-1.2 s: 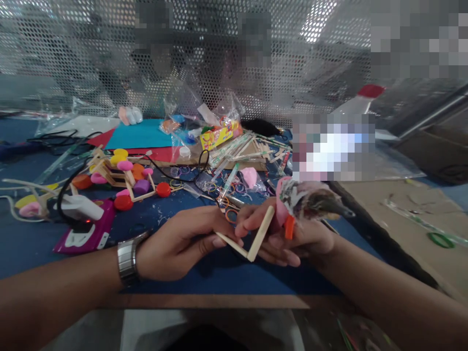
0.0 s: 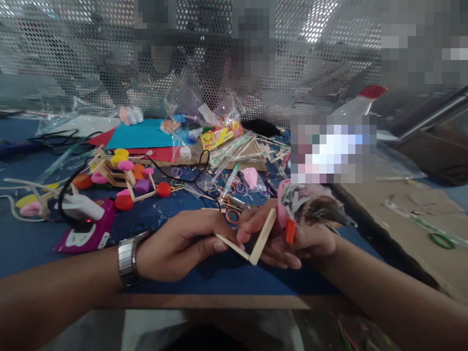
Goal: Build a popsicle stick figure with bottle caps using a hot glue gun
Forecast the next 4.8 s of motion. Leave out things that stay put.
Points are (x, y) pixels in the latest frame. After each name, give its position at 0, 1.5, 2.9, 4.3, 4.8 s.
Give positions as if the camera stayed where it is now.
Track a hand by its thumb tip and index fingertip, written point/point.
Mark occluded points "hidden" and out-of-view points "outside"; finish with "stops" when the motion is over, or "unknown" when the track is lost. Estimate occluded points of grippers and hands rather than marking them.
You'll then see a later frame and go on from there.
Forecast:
V-shaped popsicle stick piece: (254, 253) (229, 201) (205, 183) (208, 189) (208, 190)
pink hot glue gun: (306, 206) (277, 178) (277, 191) (275, 201) (275, 201)
left hand: (233, 245)/(238, 256) (219, 205)/(218, 209) (203, 185)/(206, 199) (203, 190)/(208, 207) (204, 190)/(209, 208)
right hand: (276, 245)/(244, 234) (255, 210)/(248, 198) (259, 211)/(247, 204) (243, 218)/(236, 208) (243, 217)/(236, 209)

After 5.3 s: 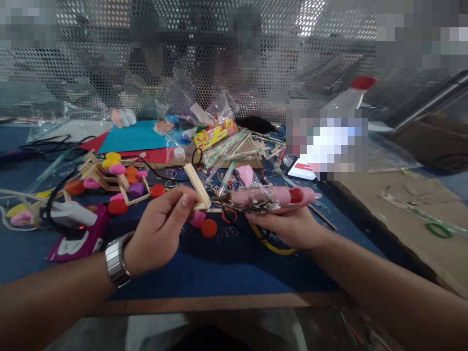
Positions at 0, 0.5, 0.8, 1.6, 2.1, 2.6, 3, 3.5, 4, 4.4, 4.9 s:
left hand: (194, 193)/(203, 209) (193, 192)/(203, 208) (191, 192)/(202, 208) (194, 194)/(200, 213) (193, 195)/(200, 214) (191, 193)/(199, 212) (192, 194)/(200, 213) (191, 195)/(197, 217) stops
right hand: (238, 216)/(229, 209) (238, 217)/(229, 210) (238, 217)/(228, 211) (241, 221)/(231, 215) (241, 221)/(228, 215) (241, 220)/(227, 215) (241, 223)/(226, 220) (241, 221)/(230, 218) (244, 222)/(227, 217) (244, 220)/(233, 218) (246, 222)/(235, 219)

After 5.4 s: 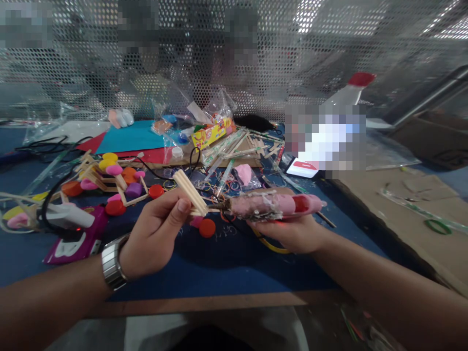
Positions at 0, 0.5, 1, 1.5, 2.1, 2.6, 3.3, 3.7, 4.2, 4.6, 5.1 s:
V-shaped popsicle stick piece: (195, 198) (144, 169) (148, 173) (143, 174) (201, 193) (205, 198) (215, 204) (217, 204) (217, 212) (221, 218) (223, 221)
pink hot glue gun: (271, 206) (264, 193) (229, 206) (227, 208) (268, 178) (266, 180) (261, 189) (261, 188) (265, 194) (267, 197) (269, 199)
orange bottle cap: (207, 228) (207, 228) (207, 228) (209, 225) (241, 197) (236, 195) (232, 206) (233, 207) (234, 211) (235, 215) (234, 218)
left hand: (189, 199)/(198, 219) (163, 170)/(168, 187) (154, 172)/(170, 198) (158, 175)/(169, 199) (198, 189)/(196, 204) (203, 193)/(199, 206) (209, 196)/(208, 210) (210, 201)/(210, 208) (215, 209)/(210, 219) stops
right hand: (244, 220)/(226, 220) (232, 211)/(241, 213) (209, 230)/(207, 208) (211, 233)/(215, 219) (241, 200)/(250, 192) (236, 209)/(234, 185) (231, 216)/(226, 201) (227, 222)/(221, 194) (229, 230)/(226, 206) (229, 233)/(231, 216) (232, 235)/(230, 213)

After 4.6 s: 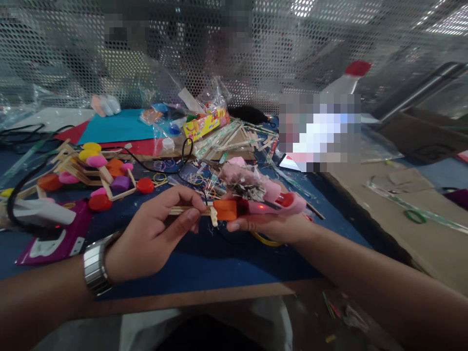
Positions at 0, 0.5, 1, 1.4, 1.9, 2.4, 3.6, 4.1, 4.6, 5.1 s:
V-shaped popsicle stick piece: (211, 213) (213, 216) (214, 219) (215, 220) (215, 220) (214, 219) (213, 213) (212, 212) (210, 209) (209, 197)
pink hot glue gun: (260, 190) (262, 192) (266, 194) (265, 195) (266, 196) (263, 195) (258, 191) (256, 190) (254, 188) (256, 181)
right hand: (219, 228)/(222, 210) (223, 230)/(221, 207) (226, 233)/(223, 206) (224, 234)/(217, 209) (224, 235)/(215, 203) (222, 233)/(219, 210) (217, 228)/(209, 185) (218, 227)/(217, 198) (221, 232)/(216, 192) (224, 217)/(221, 184)

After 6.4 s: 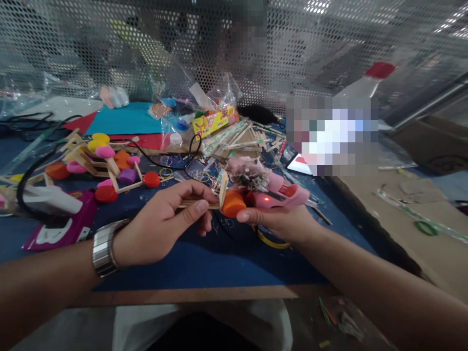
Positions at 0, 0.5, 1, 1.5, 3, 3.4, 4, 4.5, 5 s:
right hand: (232, 220)/(224, 169) (231, 220)/(223, 174) (232, 222)/(224, 180) (234, 221)/(220, 175) (233, 222)/(220, 184) (234, 222)/(220, 181) (236, 221)/(221, 183) (236, 222)/(222, 186) (238, 222)/(218, 182)

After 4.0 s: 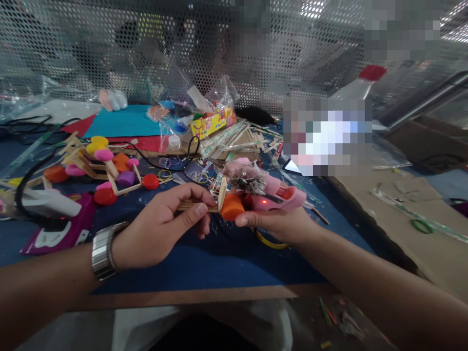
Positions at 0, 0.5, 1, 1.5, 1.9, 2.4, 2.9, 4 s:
V-shaped popsicle stick piece: (220, 202) (220, 202) (220, 203) (220, 202) (221, 208) (222, 223) stops
pink hot glue gun: (263, 186) (262, 186) (262, 187) (262, 186) (267, 190) (272, 198) stops
orange bottle cap: (232, 207) (232, 207) (232, 206) (232, 206) (235, 210) (236, 219) stops
left hand: (215, 202)/(211, 208) (211, 203)/(212, 209) (211, 203)/(211, 209) (214, 204)/(211, 209) (217, 206)/(211, 215) (212, 213)/(215, 219) stops
right hand: (234, 223)/(219, 185) (234, 223)/(221, 188) (236, 223)/(216, 184) (234, 223)/(220, 192) (229, 232)/(229, 202) (234, 246)/(219, 202) (233, 245)/(217, 197) (231, 242)/(221, 186)

